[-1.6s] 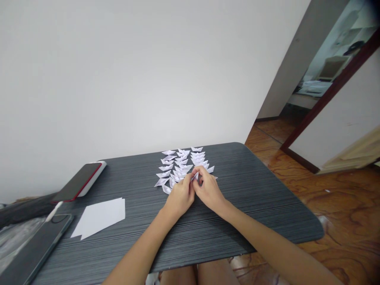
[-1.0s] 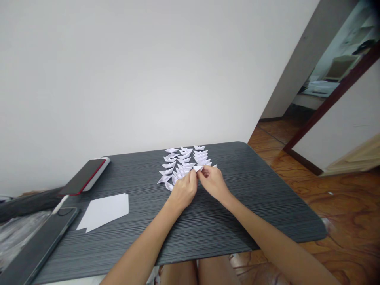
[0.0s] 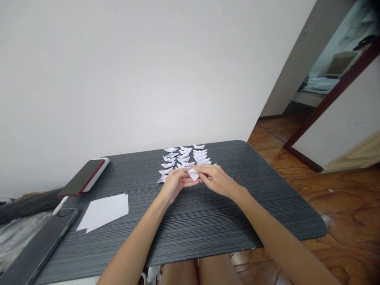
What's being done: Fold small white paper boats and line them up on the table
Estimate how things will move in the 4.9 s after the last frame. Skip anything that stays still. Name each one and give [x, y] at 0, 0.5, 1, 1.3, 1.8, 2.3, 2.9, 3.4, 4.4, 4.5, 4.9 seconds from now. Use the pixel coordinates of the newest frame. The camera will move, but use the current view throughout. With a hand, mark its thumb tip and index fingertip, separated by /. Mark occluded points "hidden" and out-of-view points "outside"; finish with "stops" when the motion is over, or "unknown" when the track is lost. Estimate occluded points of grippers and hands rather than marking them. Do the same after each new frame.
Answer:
left hand: [191, 173]/[197, 172] [196, 176]/[196, 169] [200, 178]/[196, 171] [200, 180]/[200, 172] [200, 178]/[197, 168] [195, 177]/[195, 165] [194, 179]/[195, 173] [193, 178]/[194, 174] [192, 176]/[192, 173] [192, 176]/[193, 174] [195, 176]/[193, 170]
right hand: [199, 174]/[188, 168] [197, 174]/[190, 169] [196, 174]/[196, 174] [196, 171]/[199, 178] [197, 170]/[202, 175] [198, 179]/[196, 169] [200, 179]/[197, 172] [198, 176]/[196, 173] [200, 174]/[201, 172] stops

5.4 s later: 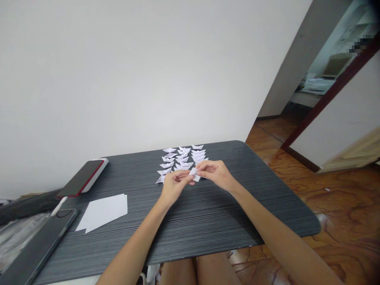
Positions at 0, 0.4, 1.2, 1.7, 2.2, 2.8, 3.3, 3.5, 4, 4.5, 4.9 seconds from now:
left hand: [195, 178]/[194, 174] [194, 176]/[192, 174] [195, 177]/[193, 175] [197, 178]/[192, 177] [193, 177]/[192, 170] [187, 178]/[195, 175] [183, 180]/[193, 175] [183, 182]/[193, 176] [188, 175]/[188, 167] [189, 174]/[187, 172] [189, 174]/[187, 172]
right hand: [197, 174]/[198, 173] [197, 173]/[202, 174] [196, 175]/[198, 173] [193, 179]/[195, 181] [197, 177]/[191, 170] [201, 175]/[198, 168] [201, 173]/[195, 166] [202, 173]/[196, 165] [198, 169]/[197, 167] stops

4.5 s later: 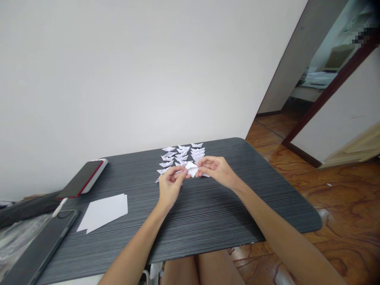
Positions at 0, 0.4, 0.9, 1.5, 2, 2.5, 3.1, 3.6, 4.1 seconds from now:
small folded white paper: [192, 169] [191, 168] [192, 168] [191, 171] [205, 194] [203, 197] stops
left hand: [188, 172]/[186, 170] [188, 172]/[186, 171] [188, 173]/[187, 171] [192, 176]/[194, 174] [204, 193]/[206, 193] [197, 200]/[198, 204] [197, 198]/[200, 202] [196, 197]/[200, 203] [195, 196]/[198, 200]
right hand: [198, 169]/[198, 167] [196, 169]/[197, 167] [198, 170]/[199, 168] [198, 173]/[197, 170] [210, 190]/[209, 193] [211, 197]/[210, 201] [211, 198]/[209, 201] [211, 198]/[209, 203] [211, 195]/[211, 200]

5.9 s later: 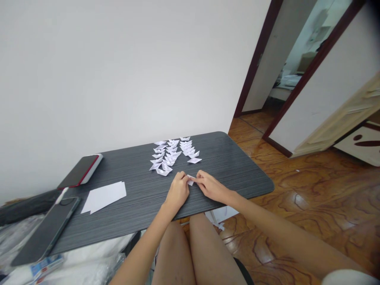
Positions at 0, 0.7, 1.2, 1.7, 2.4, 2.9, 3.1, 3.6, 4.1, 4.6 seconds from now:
small folded white paper: [191, 180] [190, 179] [189, 183] [185, 164] [179, 159] [179, 163] stops
left hand: [185, 180]/[191, 183] [188, 185]/[194, 179] [188, 187]/[193, 179] [183, 166]/[186, 166] [178, 160]/[178, 157] [175, 162]/[178, 162] [177, 163]/[179, 162] [179, 165]/[179, 164] [178, 165]/[180, 165] [179, 165]/[181, 167]
right hand: [199, 181]/[189, 179] [201, 187]/[192, 179] [197, 187]/[190, 183] [187, 166]/[186, 167] [181, 158]/[179, 156] [184, 161]/[182, 161] [183, 162]/[182, 161] [182, 162]/[182, 164] [184, 162]/[181, 164] [185, 162]/[181, 165]

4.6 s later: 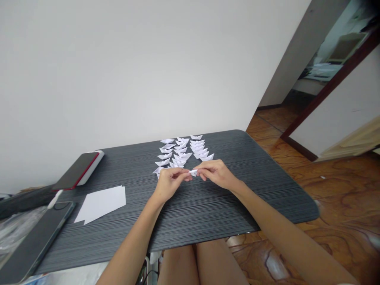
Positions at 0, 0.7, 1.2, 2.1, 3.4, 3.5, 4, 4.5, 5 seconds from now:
left hand: [190, 174]/[193, 176] [190, 174]/[192, 178] [191, 174]/[193, 182] [190, 170]/[193, 169] [191, 172]/[192, 166] [192, 173]/[192, 165] [191, 173]/[192, 166] stops
right hand: [198, 171]/[193, 173] [196, 170]/[196, 174] [193, 172]/[194, 178] [193, 168]/[198, 176] [195, 171]/[190, 157] [195, 172]/[190, 158] [196, 171]/[190, 161] [196, 172]/[192, 170] [197, 172]/[192, 169]

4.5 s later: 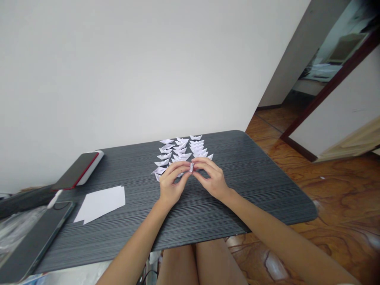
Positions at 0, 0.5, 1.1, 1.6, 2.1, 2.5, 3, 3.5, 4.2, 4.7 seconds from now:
left hand: [190, 174]/[193, 170] [191, 175]/[192, 169] [190, 173]/[192, 167] [191, 173]/[195, 167] [190, 172]/[192, 168] [191, 172]/[190, 167] [192, 172]/[191, 173] [196, 175]/[194, 181] stops
right hand: [195, 173]/[192, 170] [196, 172]/[191, 169] [193, 174]/[190, 168] [193, 171]/[191, 167] [193, 173]/[191, 170] [192, 173]/[192, 162] [191, 173]/[193, 172] [192, 172]/[193, 170] [192, 173]/[198, 175] [192, 171]/[199, 176]

